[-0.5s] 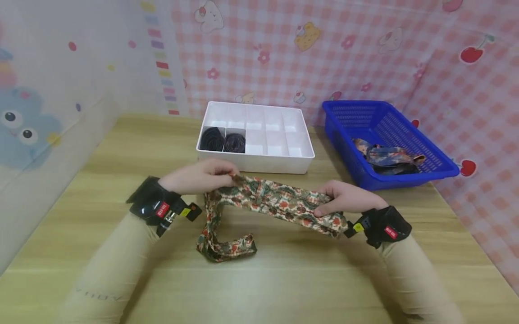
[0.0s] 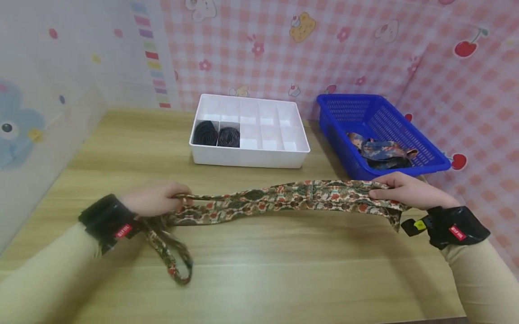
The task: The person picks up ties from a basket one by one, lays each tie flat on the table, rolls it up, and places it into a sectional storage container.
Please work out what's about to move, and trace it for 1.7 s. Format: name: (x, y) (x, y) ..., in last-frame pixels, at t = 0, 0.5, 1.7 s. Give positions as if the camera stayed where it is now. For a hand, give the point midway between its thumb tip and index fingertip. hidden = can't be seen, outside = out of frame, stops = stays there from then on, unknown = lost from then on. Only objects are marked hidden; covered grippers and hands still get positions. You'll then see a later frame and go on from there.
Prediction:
cream, green and red floral tie: (255, 202) (250, 188) (250, 202)
left hand: (190, 200) (116, 175) (127, 201)
right hand: (367, 195) (381, 191) (370, 208)

